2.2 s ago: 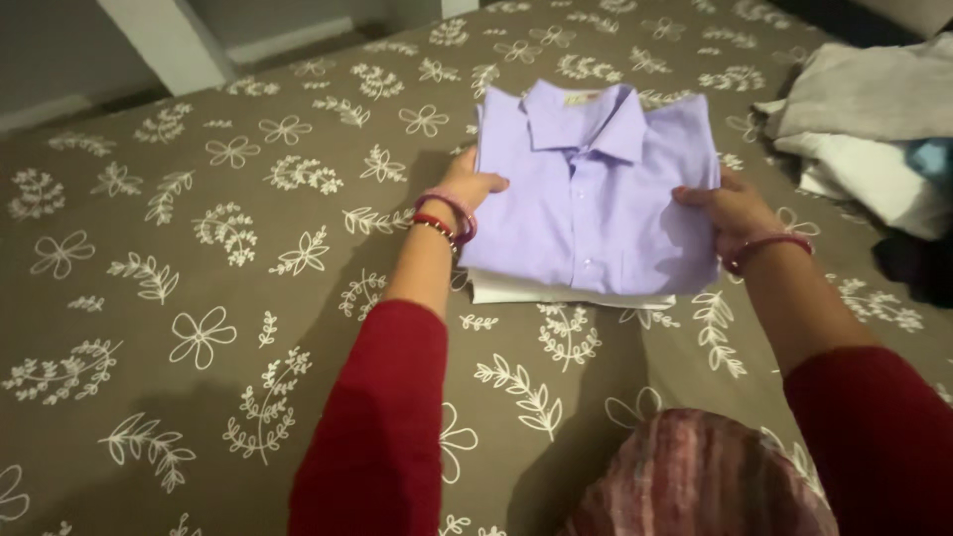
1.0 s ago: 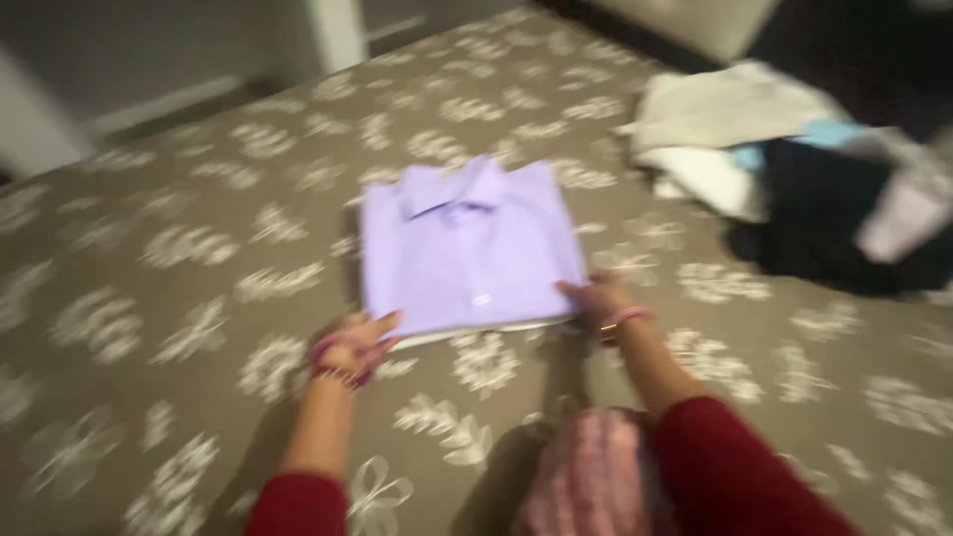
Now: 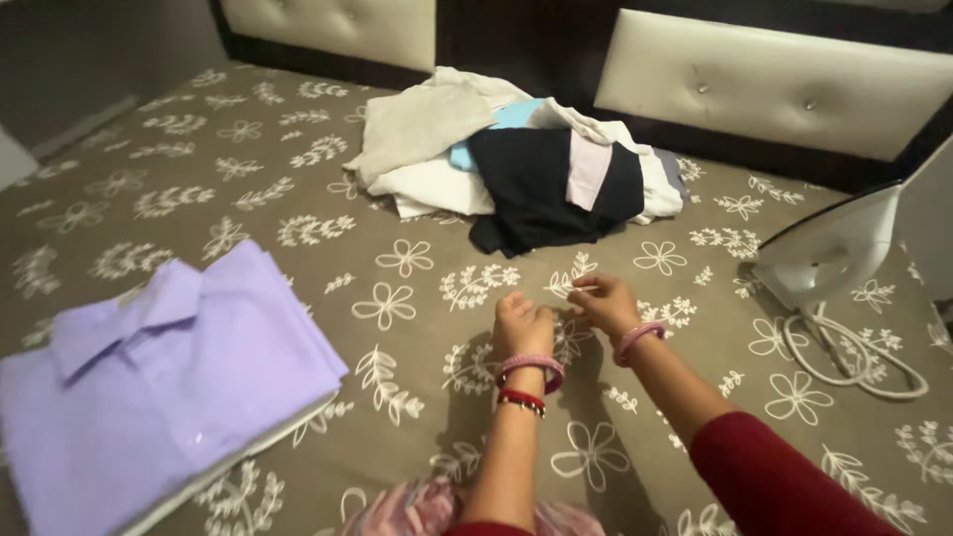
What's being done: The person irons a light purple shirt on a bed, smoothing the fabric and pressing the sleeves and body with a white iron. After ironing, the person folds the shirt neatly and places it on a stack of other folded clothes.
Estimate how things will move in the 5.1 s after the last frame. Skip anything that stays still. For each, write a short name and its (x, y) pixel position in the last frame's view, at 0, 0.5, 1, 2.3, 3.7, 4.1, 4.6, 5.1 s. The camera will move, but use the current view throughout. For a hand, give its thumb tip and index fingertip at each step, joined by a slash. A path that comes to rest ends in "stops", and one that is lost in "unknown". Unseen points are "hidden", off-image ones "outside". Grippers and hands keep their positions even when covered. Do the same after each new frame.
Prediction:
black trousers with pale lining: (558, 185) (558, 185) (558, 185) (562, 191) (711, 386) (692, 424) (704, 420) (789, 377)
left hand: (548, 309)/(520, 296) (533, 308)/(514, 292) (538, 307)/(520, 291) (545, 313)/(531, 298) (692, 466)/(692, 439) (612, 378)/(617, 382) (657, 398)/(638, 370) (602, 346)/(572, 351)
right hand: (571, 295)/(572, 285) (525, 262)/(524, 237) (593, 246)/(595, 228) (542, 257)/(561, 263) (761, 371)/(731, 370) (732, 394)/(715, 369) (751, 372)/(741, 334) outside

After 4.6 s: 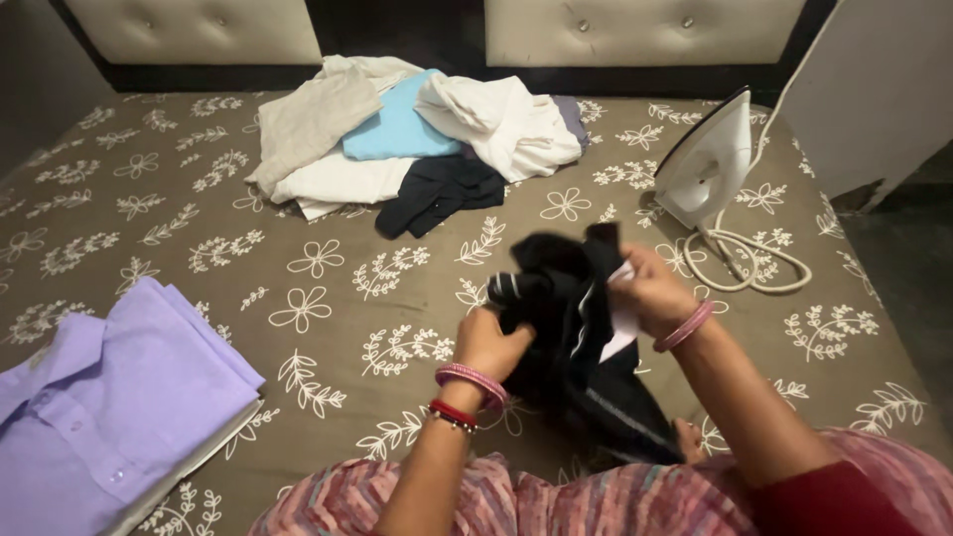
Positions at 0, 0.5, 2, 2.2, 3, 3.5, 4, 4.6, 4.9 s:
black trousers with pale lining: (578, 335) (636, 281) (534, 309) (537, 308) (526, 330) (525, 321) (524, 327) (597, 302) (569, 342)
left hand: (530, 325)/(517, 305) (488, 291)/(472, 302) (553, 311)/(557, 315) (501, 275)/(510, 282) (481, 299)/(469, 293) (546, 332)/(499, 320) (487, 308)/(477, 305) (352, 247)/(374, 232) (407, 251)/(417, 239)
right hand: (607, 284)/(595, 253) (757, 172)/(723, 157) (666, 280)/(649, 255) (677, 275)/(656, 245) (658, 271)/(650, 251) (554, 337)/(558, 331) (568, 304)/(569, 292) (808, 207)/(808, 200) (768, 231)/(768, 224)

